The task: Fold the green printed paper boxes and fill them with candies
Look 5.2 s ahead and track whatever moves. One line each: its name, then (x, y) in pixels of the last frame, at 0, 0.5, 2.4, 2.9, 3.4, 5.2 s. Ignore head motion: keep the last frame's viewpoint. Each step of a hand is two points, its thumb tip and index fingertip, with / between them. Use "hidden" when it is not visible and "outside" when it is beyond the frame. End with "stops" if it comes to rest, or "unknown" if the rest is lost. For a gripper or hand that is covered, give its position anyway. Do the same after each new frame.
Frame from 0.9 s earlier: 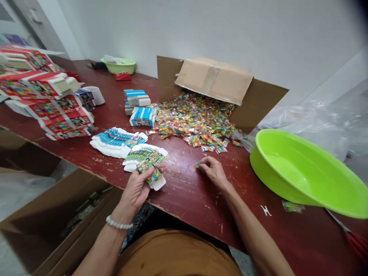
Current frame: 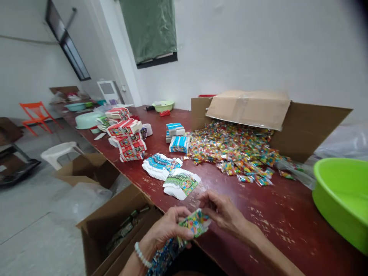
green printed paper box: (194, 224) (194, 220) hidden (170, 219) (185, 217) (185, 220)
left hand: (195, 238)/(193, 223) (199, 235)/(204, 205) unknown
right hand: (204, 210)/(200, 207) (204, 205)/(203, 197) unknown

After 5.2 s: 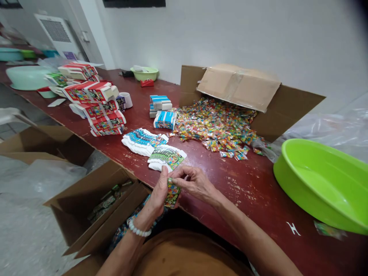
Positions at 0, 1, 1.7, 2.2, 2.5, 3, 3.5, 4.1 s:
green printed paper box: hidden (175, 159) (177, 167) (181, 182) stops
left hand: (167, 166)/(185, 172) (114, 164)/(107, 160) (177, 167)/(177, 161) (186, 180)/(191, 183) (187, 185)/(191, 187) (192, 200)/(191, 187) (181, 197)/(179, 179) (181, 195)/(185, 184)
right hand: (173, 178)/(174, 183) (198, 156)/(198, 151) (186, 154)/(187, 155) (184, 172)/(187, 162) (184, 178)/(186, 174) (192, 199)/(186, 189) (193, 208)/(179, 192) (185, 212)/(176, 201)

